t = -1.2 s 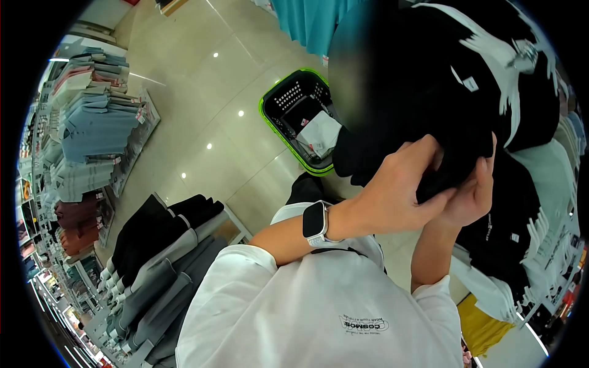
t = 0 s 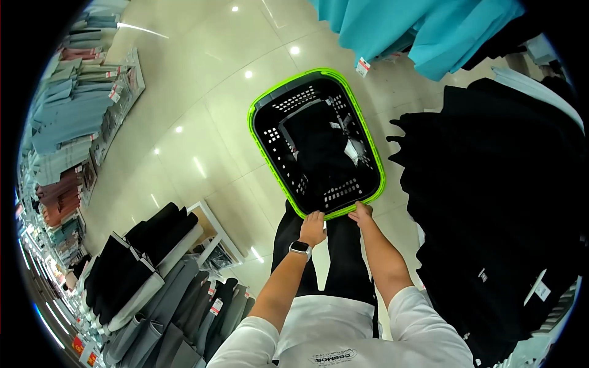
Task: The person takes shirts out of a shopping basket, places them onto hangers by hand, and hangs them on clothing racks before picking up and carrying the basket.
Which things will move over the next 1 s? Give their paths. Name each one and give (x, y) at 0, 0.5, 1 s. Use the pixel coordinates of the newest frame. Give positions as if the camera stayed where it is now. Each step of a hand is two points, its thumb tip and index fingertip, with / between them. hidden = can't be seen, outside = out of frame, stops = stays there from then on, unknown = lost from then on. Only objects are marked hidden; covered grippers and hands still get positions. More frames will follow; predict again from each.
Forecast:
black shopping basket with green rim and handles: (317, 144) (324, 173) (352, 286)
black shirt: (319, 147) (326, 169) (360, 266)
left hand: (326, 229)/(323, 214) (328, 249)/(314, 242) (319, 300)/(304, 300)
right hand: (355, 200)/(355, 205) (368, 224)/(358, 230) (354, 271)/(346, 290)

